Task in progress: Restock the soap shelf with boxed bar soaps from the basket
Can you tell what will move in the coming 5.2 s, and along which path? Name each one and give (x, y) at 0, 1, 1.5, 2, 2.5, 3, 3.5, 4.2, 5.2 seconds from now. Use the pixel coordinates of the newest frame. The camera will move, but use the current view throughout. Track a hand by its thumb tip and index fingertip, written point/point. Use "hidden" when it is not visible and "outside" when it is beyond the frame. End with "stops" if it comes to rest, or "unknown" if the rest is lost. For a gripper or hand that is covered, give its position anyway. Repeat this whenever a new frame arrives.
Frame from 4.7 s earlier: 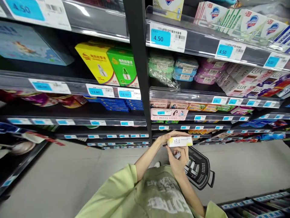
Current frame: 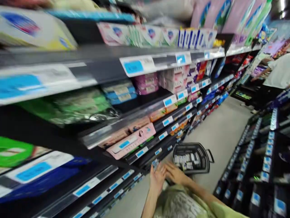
white and yellow soap box: hidden (189, 155) (184, 164) (184, 163) (193, 156) (185, 149) (185, 161) (212, 159) (210, 156)
right hand: (168, 176)/(165, 169) (192, 162)/(189, 167) (198, 174)/(196, 176) (198, 173)/(196, 175) unknown

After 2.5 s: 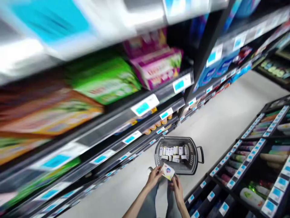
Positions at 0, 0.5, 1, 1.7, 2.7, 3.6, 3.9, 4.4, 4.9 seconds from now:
white and yellow soap box: (168, 171) (126, 200) outside hidden hidden hidden hidden hidden hidden
left hand: (164, 170)/(163, 168) outside/(114, 188) unknown

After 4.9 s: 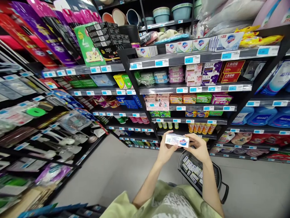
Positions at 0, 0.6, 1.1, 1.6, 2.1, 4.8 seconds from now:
left hand: (177, 146)/(173, 132) (170, 140)/(166, 128) (168, 139)/(165, 130) (170, 140)/(166, 135) (173, 147)/(171, 144) (149, 41)/(154, 34)
right hand: (183, 147)/(184, 136) (180, 146)/(186, 131) (181, 141)/(182, 135) (184, 140)/(184, 135) (183, 147)/(182, 125) (186, 130)/(185, 130)

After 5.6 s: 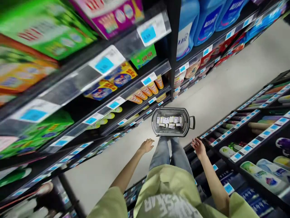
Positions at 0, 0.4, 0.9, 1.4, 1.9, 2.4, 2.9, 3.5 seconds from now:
white and yellow soap box: (158, 120) (158, 120) (158, 118) (169, 126) (181, 132) (179, 132) (177, 131) (174, 131)
white and pink soap box: hidden hidden hidden hidden hidden (173, 120) (166, 117) (163, 119)
left hand: (153, 146)/(154, 142) (157, 128)/(159, 124) (158, 122)/(160, 117) (170, 131)/(167, 122) (175, 125)/(174, 123) (174, 121)/(172, 119) (167, 118)/(165, 116) (163, 119)/(162, 117)
right hand: (197, 139)/(196, 138) (183, 141)/(179, 140) (183, 143)/(178, 143) (176, 136)/(175, 137) (181, 134)/(181, 135) (180, 134)/(180, 135) (177, 132)/(178, 134) (175, 132)/(176, 133)

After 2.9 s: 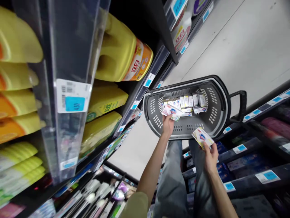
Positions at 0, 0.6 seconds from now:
white and yellow soap box: (203, 138) (196, 140)
white and pink soap box: (172, 111) (166, 119)
left hand: (173, 114)/(169, 108) (165, 123)/(163, 114)
right hand: (205, 143)/(206, 140) (199, 143)/(200, 141)

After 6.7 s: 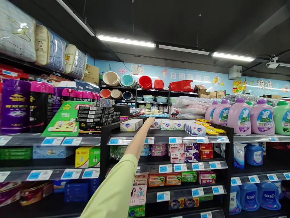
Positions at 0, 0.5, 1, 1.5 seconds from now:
left hand: (159, 122)/(156, 121) (161, 122)/(160, 119) outside/(169, 200) outside/(115, 208)

